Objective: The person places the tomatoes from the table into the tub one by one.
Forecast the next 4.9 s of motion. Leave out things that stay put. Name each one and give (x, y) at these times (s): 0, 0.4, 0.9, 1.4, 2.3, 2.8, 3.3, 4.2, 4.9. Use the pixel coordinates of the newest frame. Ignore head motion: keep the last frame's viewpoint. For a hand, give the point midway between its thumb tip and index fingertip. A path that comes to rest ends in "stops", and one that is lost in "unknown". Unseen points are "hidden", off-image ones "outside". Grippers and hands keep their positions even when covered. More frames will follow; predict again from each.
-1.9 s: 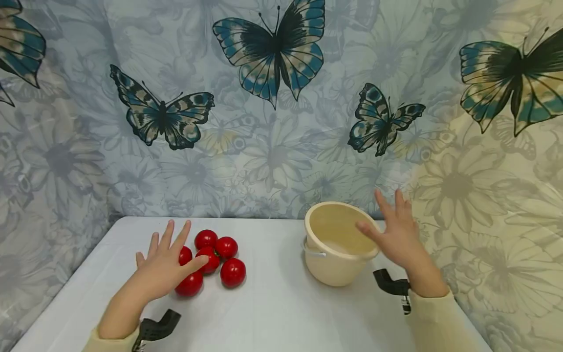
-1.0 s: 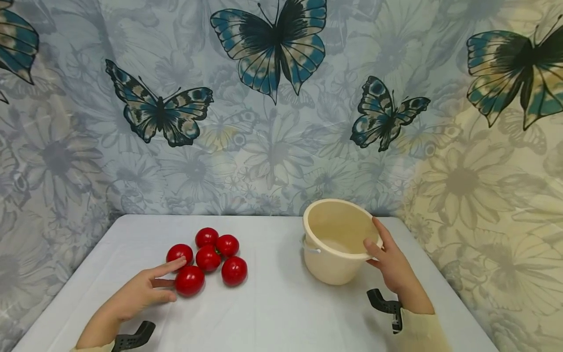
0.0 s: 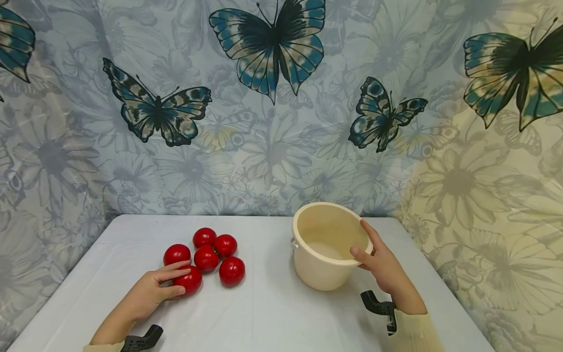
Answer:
red tomato: (187, 281) (187, 281) (184, 280) (178, 274) (246, 222) (284, 217) (302, 222) (308, 225) (320, 248)
left hand: (196, 279) (195, 278) (190, 277) (182, 267) (251, 216) (291, 212) (311, 219) (314, 218) (302, 215)

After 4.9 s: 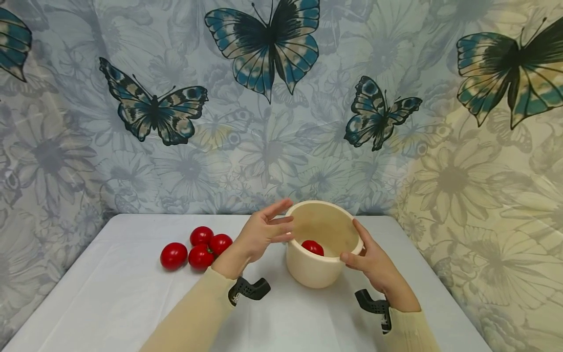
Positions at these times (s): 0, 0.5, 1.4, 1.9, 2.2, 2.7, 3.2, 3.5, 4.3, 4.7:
red tomato: (174, 256) (174, 256) (174, 256) (174, 256) (174, 256) (174, 256) (176, 255) (174, 257) (171, 254) (174, 244)
left hand: (298, 213) (253, 222) (158, 242) (162, 254) (168, 255) (178, 253) (185, 253) (182, 254) (176, 248) (177, 238)

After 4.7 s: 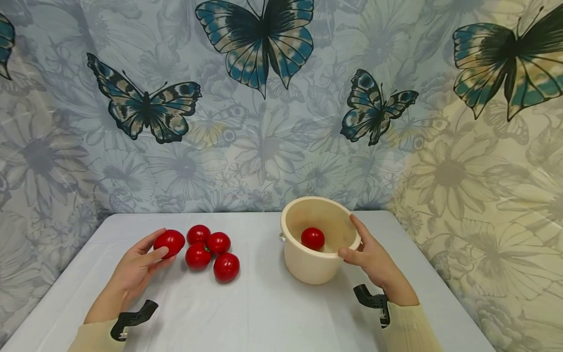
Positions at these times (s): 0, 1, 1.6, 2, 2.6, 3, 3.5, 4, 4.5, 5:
red tomato: (170, 243) (252, 224) (269, 224) (277, 221) (289, 220) (307, 243) stops
left hand: (173, 237) (259, 220) (276, 220) (286, 218) (299, 216) (298, 218) (297, 219) (279, 235) (224, 240) (194, 252)
right hand: (352, 231) (353, 231) (345, 236) stops

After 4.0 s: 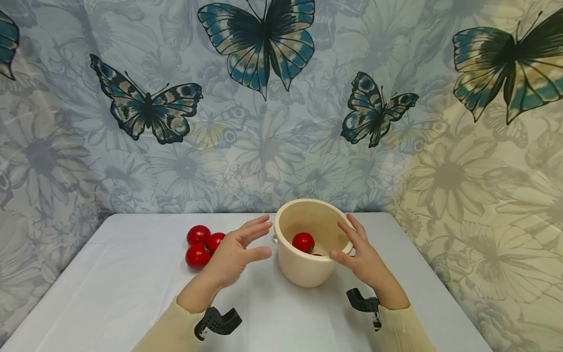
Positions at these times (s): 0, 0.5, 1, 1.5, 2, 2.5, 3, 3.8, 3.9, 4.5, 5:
red tomato: (198, 256) (198, 256) (198, 256) (198, 256) (198, 256) (199, 257) (199, 257) (197, 257) (196, 257) (186, 248) (192, 242)
left hand: (279, 236) (224, 241) (194, 253) (194, 257) (198, 254) (207, 252) (209, 254) (205, 254) (204, 253) (191, 243) (198, 235)

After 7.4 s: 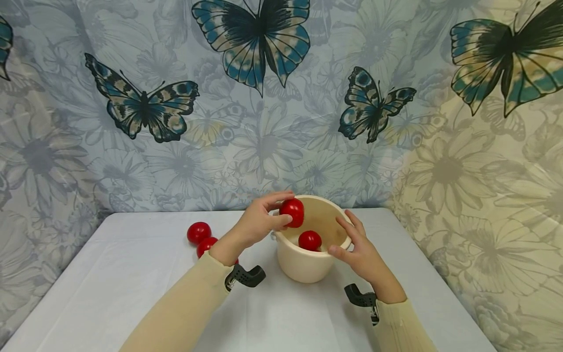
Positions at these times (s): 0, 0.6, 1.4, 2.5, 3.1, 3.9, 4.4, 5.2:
red tomato: (199, 233) (199, 233) (199, 233) (199, 233) (199, 233) (200, 232) (192, 230) (201, 218)
left hand: (300, 207) (289, 206) (223, 213) (184, 232) (202, 228) (211, 226) (198, 221) (209, 208)

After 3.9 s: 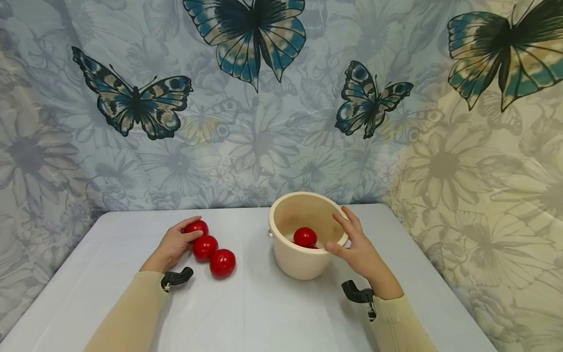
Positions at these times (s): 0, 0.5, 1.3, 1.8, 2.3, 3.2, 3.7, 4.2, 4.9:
red tomato: (196, 231) (188, 229) (196, 216) (218, 211) (246, 208) (286, 206) (297, 233) stops
left hand: (207, 224) (194, 219) (204, 206) (227, 201) (257, 198) (301, 202) (300, 202) (296, 202) (276, 206)

